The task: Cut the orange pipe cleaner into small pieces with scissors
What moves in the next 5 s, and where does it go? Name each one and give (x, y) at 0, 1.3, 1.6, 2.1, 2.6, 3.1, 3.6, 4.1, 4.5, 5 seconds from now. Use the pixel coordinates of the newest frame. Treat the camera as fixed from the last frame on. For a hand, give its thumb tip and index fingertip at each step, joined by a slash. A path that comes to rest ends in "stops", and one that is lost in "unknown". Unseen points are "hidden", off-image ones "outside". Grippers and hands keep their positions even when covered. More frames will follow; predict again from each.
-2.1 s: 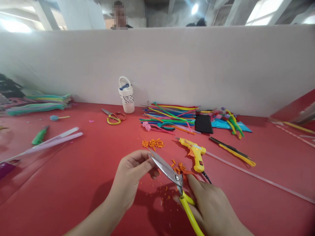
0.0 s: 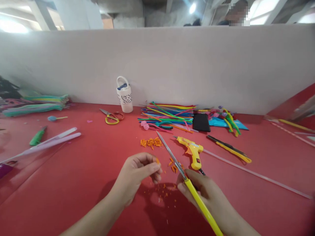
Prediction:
large yellow-handled scissors: (186, 180) (188, 178) (193, 172) (188, 177) (184, 178) (185, 156) (195, 154) (191, 157) (189, 169) (178, 185)
short orange pipe cleaner piece: (157, 161) (177, 185) (176, 185) (177, 186) (177, 188) hidden hidden hidden hidden hidden
short orange pipe cleaner piece: hidden hidden hidden hidden hidden hidden hidden hidden (160, 160) (150, 155)
left hand: (160, 166)/(158, 168) (176, 186)/(177, 197) (178, 190)/(175, 196) (177, 191)/(174, 195) (178, 190)/(174, 193) (158, 167)/(157, 170) (151, 153)/(154, 155) unknown
right hand: (177, 184)/(185, 192) (180, 188)/(185, 191) (182, 181)/(182, 183) (180, 186)/(185, 190) (180, 187)/(186, 189) (191, 164)/(197, 167) (193, 161)/(198, 165) (189, 163)/(198, 169) (183, 175)/(194, 181) (176, 198)/(187, 197)

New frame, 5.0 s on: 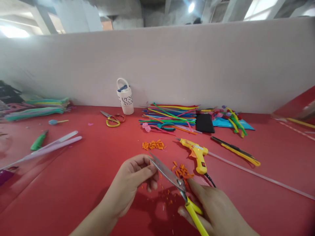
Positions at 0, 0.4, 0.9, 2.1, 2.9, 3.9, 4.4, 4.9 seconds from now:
large yellow-handled scissors: (183, 192) (182, 194) (183, 194) (192, 182) (182, 189) (182, 193) (182, 192) (195, 187)
short orange pipe cleaner piece: (153, 161) (155, 166) (154, 166) (181, 191) (155, 164) (150, 163) (150, 163) (168, 177)
left hand: (157, 166)/(158, 172) (156, 166)/(155, 173) (156, 166)/(155, 173) (179, 191)/(178, 190) (159, 168)/(159, 174) (153, 168)/(154, 170) (153, 168)/(155, 168) (168, 179)/(167, 182)
right hand: (181, 207)/(193, 205) (181, 208)/(192, 206) (181, 209)/(195, 210) (183, 193)/(191, 198) (179, 200)/(190, 197) (182, 203)/(190, 199) (183, 201)/(191, 200) (184, 190)/(191, 198)

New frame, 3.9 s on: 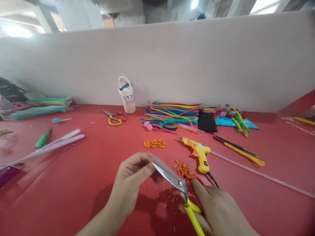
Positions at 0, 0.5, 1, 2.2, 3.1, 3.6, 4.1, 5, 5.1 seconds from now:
large yellow-handled scissors: (184, 191) (184, 190) (198, 185) (186, 186) (183, 188) (183, 189) (182, 188) (200, 180) (199, 178)
short orange pipe cleaner piece: (153, 161) (152, 161) (170, 175) (156, 160) (154, 158) (155, 158) (154, 160) (185, 197) (185, 197)
left hand: (155, 166)/(156, 168) (155, 165)/(157, 166) (171, 177)/(169, 180) (160, 164)/(159, 167) (157, 163)/(155, 166) (156, 163)/(156, 167) (156, 163)/(156, 166) (187, 202)/(186, 208) (187, 203)/(186, 208)
right hand: (183, 202)/(192, 197) (185, 199)/(194, 198) (186, 188)/(194, 197) (183, 196)/(194, 197) (178, 199)/(189, 199) (178, 199)/(189, 200) (179, 199)/(192, 202) (186, 189)/(184, 195) (187, 191)/(187, 197)

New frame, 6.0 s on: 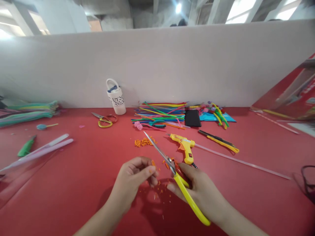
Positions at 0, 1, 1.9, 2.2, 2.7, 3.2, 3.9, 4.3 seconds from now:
large yellow-handled scissors: (175, 174) (171, 179) (171, 179) (178, 181) (181, 170) (177, 177) (170, 183) (171, 182)
short orange pipe cleaner piece: (154, 164) (139, 154) (139, 154) (151, 165) (169, 190) (170, 186) (139, 158) (139, 157)
left hand: (155, 168)/(153, 170) (142, 158)/(142, 159) (141, 157)/(142, 160) (153, 167)/(151, 169) (172, 193)/(170, 195) (171, 190)/(170, 192) (144, 159)/(145, 163) (141, 160)/(141, 164)
right hand: (168, 184)/(182, 185) (169, 191)/(175, 190) (168, 190)/(179, 190) (167, 186)/(179, 190) (171, 183)/(171, 187) (171, 187)/(178, 187) (166, 196)/(177, 193) (169, 196)/(177, 193)

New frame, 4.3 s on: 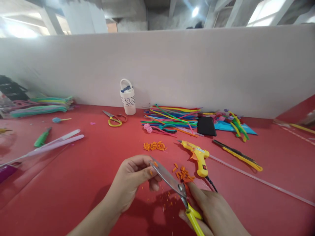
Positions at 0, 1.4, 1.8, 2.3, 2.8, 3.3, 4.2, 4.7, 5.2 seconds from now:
large yellow-handled scissors: (183, 195) (194, 200) (206, 185) (197, 191) (205, 187) (182, 191) (181, 191) (186, 195) (204, 191)
short orange pipe cleaner piece: (154, 165) (158, 167) (182, 202) (186, 204) (181, 197) (156, 159) (152, 158) (152, 158) (179, 191)
left hand: (157, 168)/(155, 172) (160, 170)/(158, 173) (182, 200)/(181, 208) (188, 205)/(187, 213) (183, 202)/(179, 203) (157, 166)/(158, 170) (154, 163)/(154, 168) (152, 161)/(151, 166) (179, 196)/(175, 198)
right hand: (180, 211)/(190, 209) (185, 206)/(192, 210) (189, 195)/(185, 197) (187, 202)/(191, 207) (190, 192)/(195, 202) (176, 207)/(191, 204) (180, 202)/(189, 204) (179, 209)/(192, 207) (188, 193)/(187, 194)

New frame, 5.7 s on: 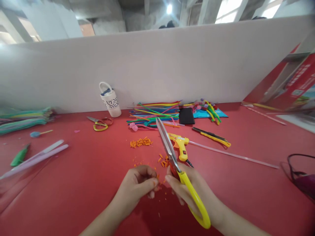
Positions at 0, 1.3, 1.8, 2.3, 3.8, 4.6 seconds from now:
large yellow-handled scissors: (180, 172) (179, 149) (179, 151) (180, 152) hidden (162, 173)
short orange pipe cleaner piece: hidden hidden hidden hidden (147, 163) (157, 176)
left hand: (159, 181)/(155, 181) (147, 168)/(152, 157) (154, 174)/(160, 172) (139, 150)/(143, 152) (148, 167)/(147, 167) (159, 179)/(157, 182)
right hand: (167, 177)/(170, 182) (182, 154)/(181, 154) stops

